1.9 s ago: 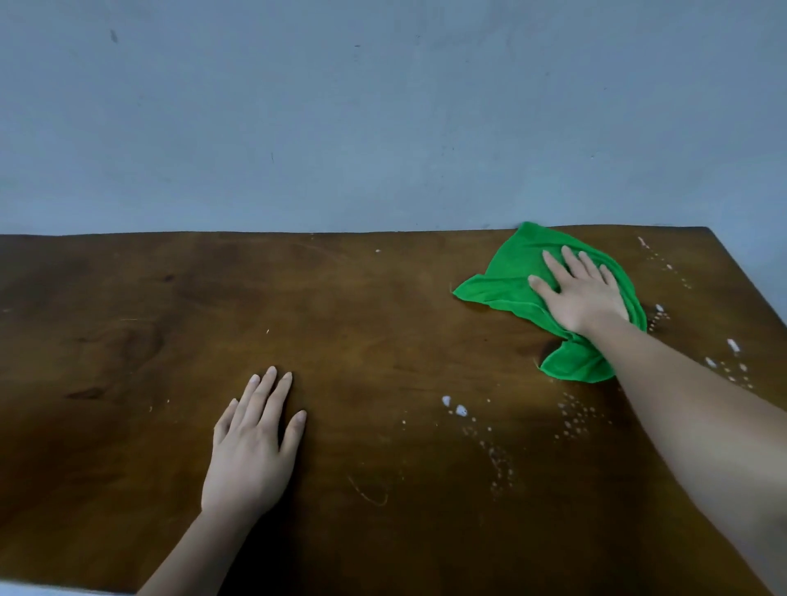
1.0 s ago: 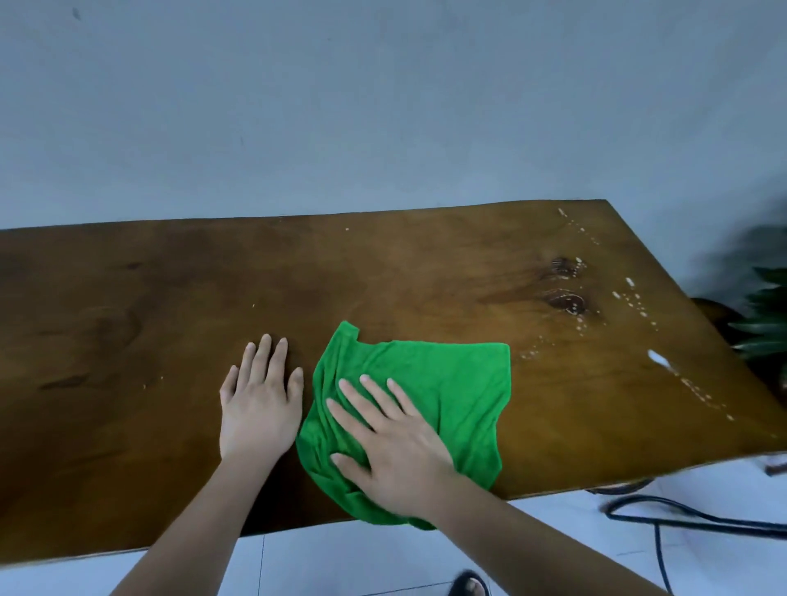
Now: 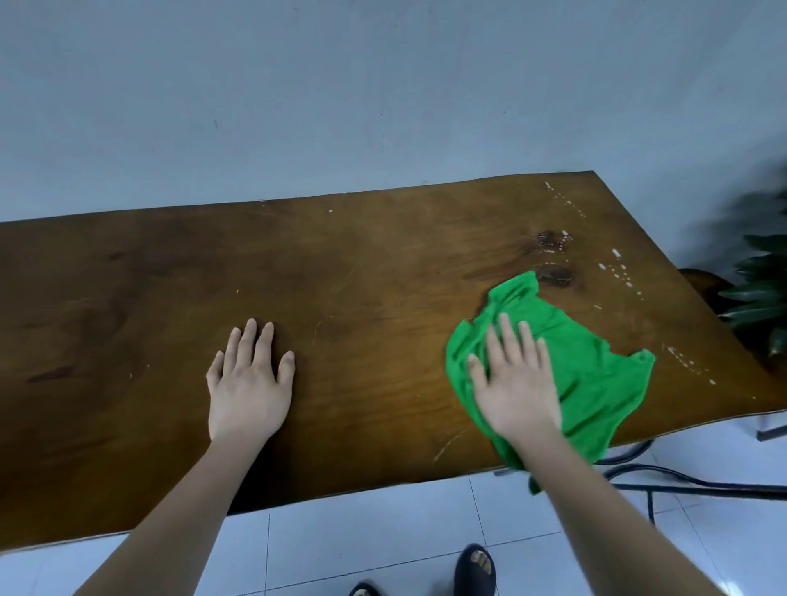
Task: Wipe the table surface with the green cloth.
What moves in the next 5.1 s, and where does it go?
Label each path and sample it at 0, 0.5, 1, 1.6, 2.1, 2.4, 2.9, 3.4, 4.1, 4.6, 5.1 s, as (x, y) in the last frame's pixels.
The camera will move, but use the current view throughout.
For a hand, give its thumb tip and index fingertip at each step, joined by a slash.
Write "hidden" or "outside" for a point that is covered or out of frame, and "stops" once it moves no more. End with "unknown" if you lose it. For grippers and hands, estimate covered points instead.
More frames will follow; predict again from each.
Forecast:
green cloth: (547, 375) (406, 408) (380, 318) (427, 405) (451, 406) (584, 379) (678, 352) (627, 347) (602, 227) (582, 301) (575, 200)
left hand: (290, 347)/(267, 321) (289, 352)/(270, 324) (281, 349)/(267, 321) (282, 351)/(267, 322) (353, 348)/(340, 319) (450, 332)/(429, 303) (517, 319)/(480, 293) stops
right hand: (474, 350)/(495, 319) (325, 414)/(324, 368) (346, 296)/(347, 270) (355, 393)/(364, 349) (438, 403)/(436, 360) (572, 374)/(563, 333) (664, 332)/(653, 296) (598, 351)/(559, 317) (575, 226)/(568, 203) (558, 321)/(519, 294) (556, 187)/(556, 174)

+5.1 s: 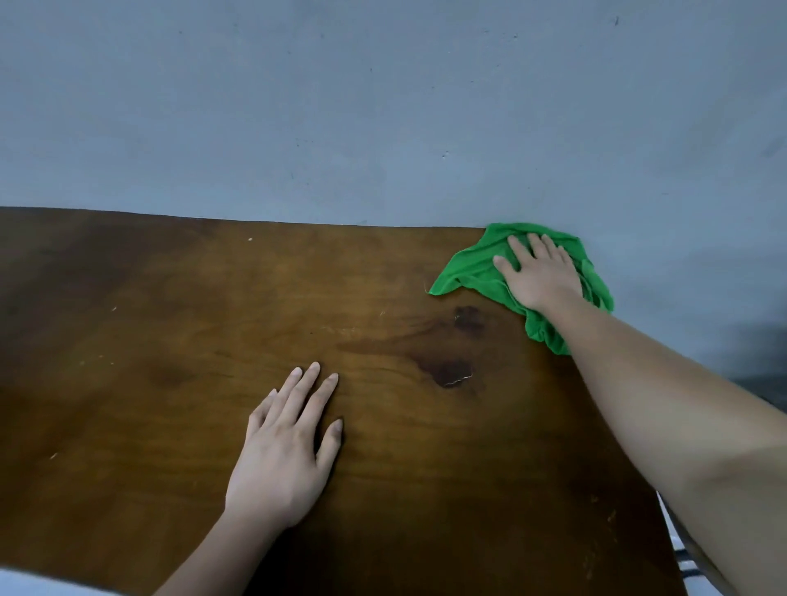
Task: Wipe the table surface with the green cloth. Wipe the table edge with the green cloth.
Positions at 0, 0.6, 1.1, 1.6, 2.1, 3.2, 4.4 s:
green cloth: (529, 273) (371, 321) (514, 282) (563, 487) (561, 480) (523, 413) (666, 513)
left hand: (338, 414)/(331, 368) (338, 414)/(333, 372) (338, 416)/(331, 368) (338, 417)/(331, 371) (338, 417)/(330, 371) (340, 420)/(331, 369) (621, 420)/(639, 416)
right hand: (498, 254)/(516, 236) (305, 334)/(302, 302) (495, 276)/(504, 252) (500, 496)/(502, 432) (526, 438)/(533, 387) (464, 424)/(451, 373) (653, 512)/(664, 428)

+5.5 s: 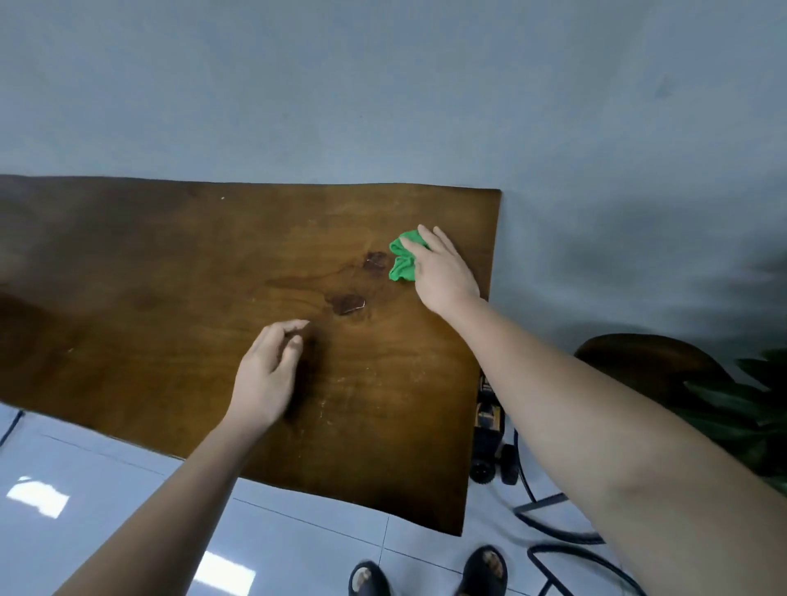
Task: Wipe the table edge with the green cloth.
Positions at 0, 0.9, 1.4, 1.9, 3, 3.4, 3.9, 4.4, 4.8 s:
green cloth: (409, 256) (387, 328) (388, 475) (510, 295) (496, 343) (497, 342) (498, 267) (459, 422) (382, 510)
left hand: (295, 335)/(306, 324) (274, 338)/(291, 328) (343, 334)/(350, 318) (437, 295)/(432, 267) (439, 290)/(433, 263) (440, 290)/(432, 264) (439, 289)/(430, 263) (432, 300)/(433, 269) (421, 361)/(435, 325)
right hand: (426, 264)/(405, 234) (400, 330)/(377, 314) (408, 474)/(375, 465) (513, 290)/(502, 267) (502, 347)/(492, 327) (502, 332)/(491, 314) (509, 277)/(497, 260) (476, 447)/(456, 432) (372, 539)/(362, 513)

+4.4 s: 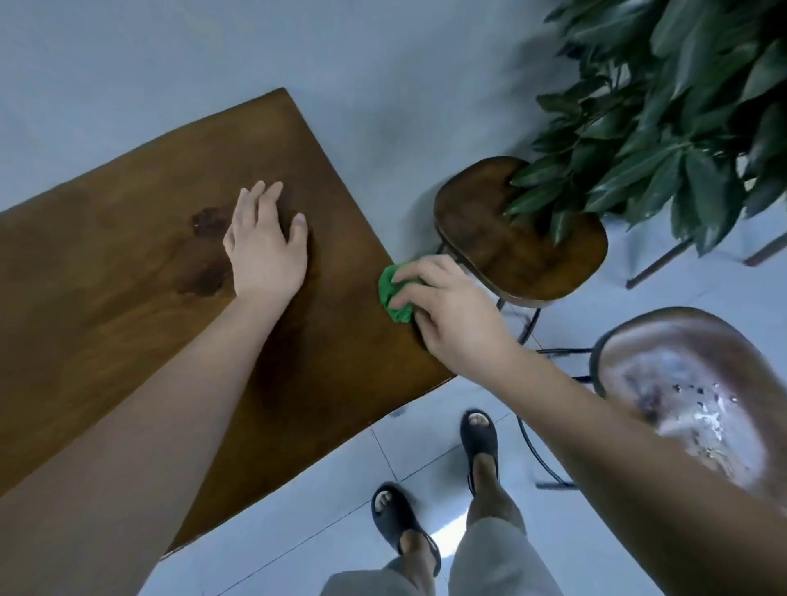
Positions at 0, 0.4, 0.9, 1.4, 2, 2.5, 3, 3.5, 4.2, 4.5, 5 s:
green cloth: (397, 295) (390, 410) (449, 419) (451, 349) (249, 522) (375, 444) (181, 571) (236, 536) outside outside outside
left hand: (296, 211)/(275, 184) (329, 268)/(317, 229) (337, 325)/(332, 287) (342, 323)/(339, 289) (338, 360)/(344, 316) (180, 517)/(222, 442) (176, 501)/(209, 448) (178, 495)/(208, 445) (55, 587)/(95, 539) outside outside
right hand: (424, 302)/(401, 306) (400, 438)/(375, 428) (469, 422)/(465, 393) (462, 348)/(457, 320) (251, 532)/(256, 523) (377, 449)/(383, 439) (187, 569)/(186, 559) (240, 539)/(240, 521) outside outside outside

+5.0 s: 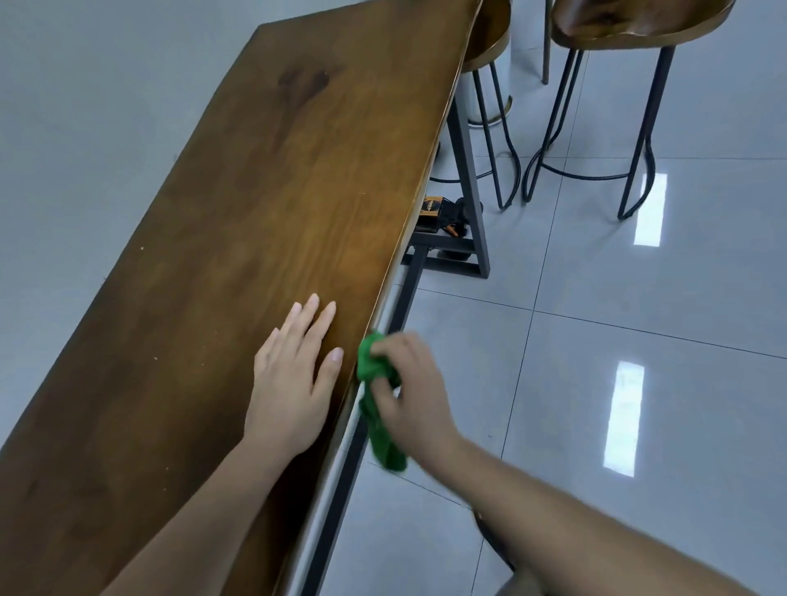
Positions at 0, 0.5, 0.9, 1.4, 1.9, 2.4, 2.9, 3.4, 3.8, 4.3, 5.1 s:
green cloth: (376, 383) (403, 276) (305, 580) (384, 333) (346, 461) outside outside outside outside outside outside
left hand: (331, 343)/(328, 302) (334, 340)/(329, 300) (332, 341)/(328, 301) (323, 354)/(317, 314) outside/(215, 570) outside outside outside outside outside outside
right hand: (383, 379)/(371, 360) (412, 285)/(403, 263) outside/(297, 574) (399, 347)/(386, 329) (365, 449)/(350, 437) outside outside outside/(303, 584) outside outside outside

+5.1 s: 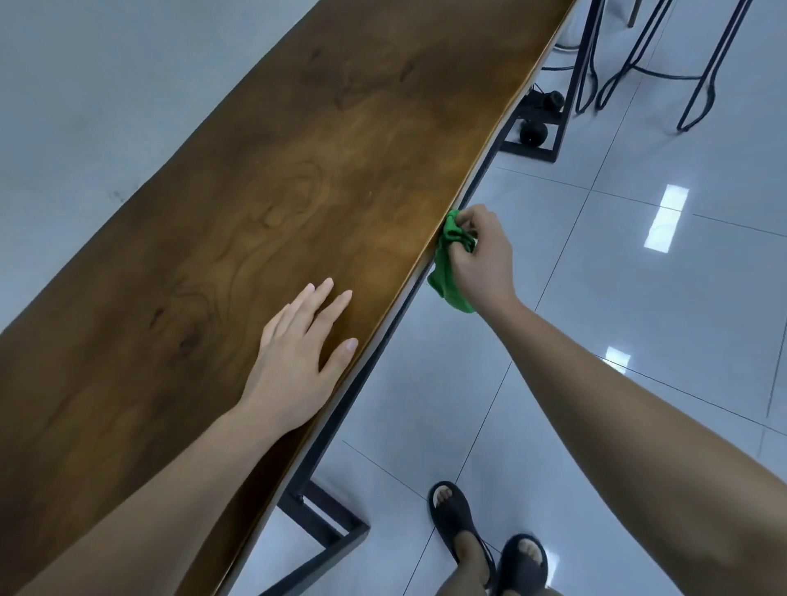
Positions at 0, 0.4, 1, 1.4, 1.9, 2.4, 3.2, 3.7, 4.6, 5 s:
green cloth: (451, 256) (450, 260) (306, 476) (358, 410) (382, 351) (302, 490) (290, 529) outside (251, 580) outside
left hand: (353, 332)/(345, 288) (351, 334)/(346, 290) (347, 336)/(344, 293) (345, 337)/(343, 294) (345, 335)/(343, 292) (340, 339)/(341, 301) outside outside outside outside
right hand: (465, 250)/(457, 230) (467, 247)/(458, 230) (316, 493)/(301, 472) (369, 408)/(360, 386) (396, 363)/(389, 343) (314, 502)/(295, 488) (309, 519)/(292, 507) outside (272, 590)/(257, 577) outside

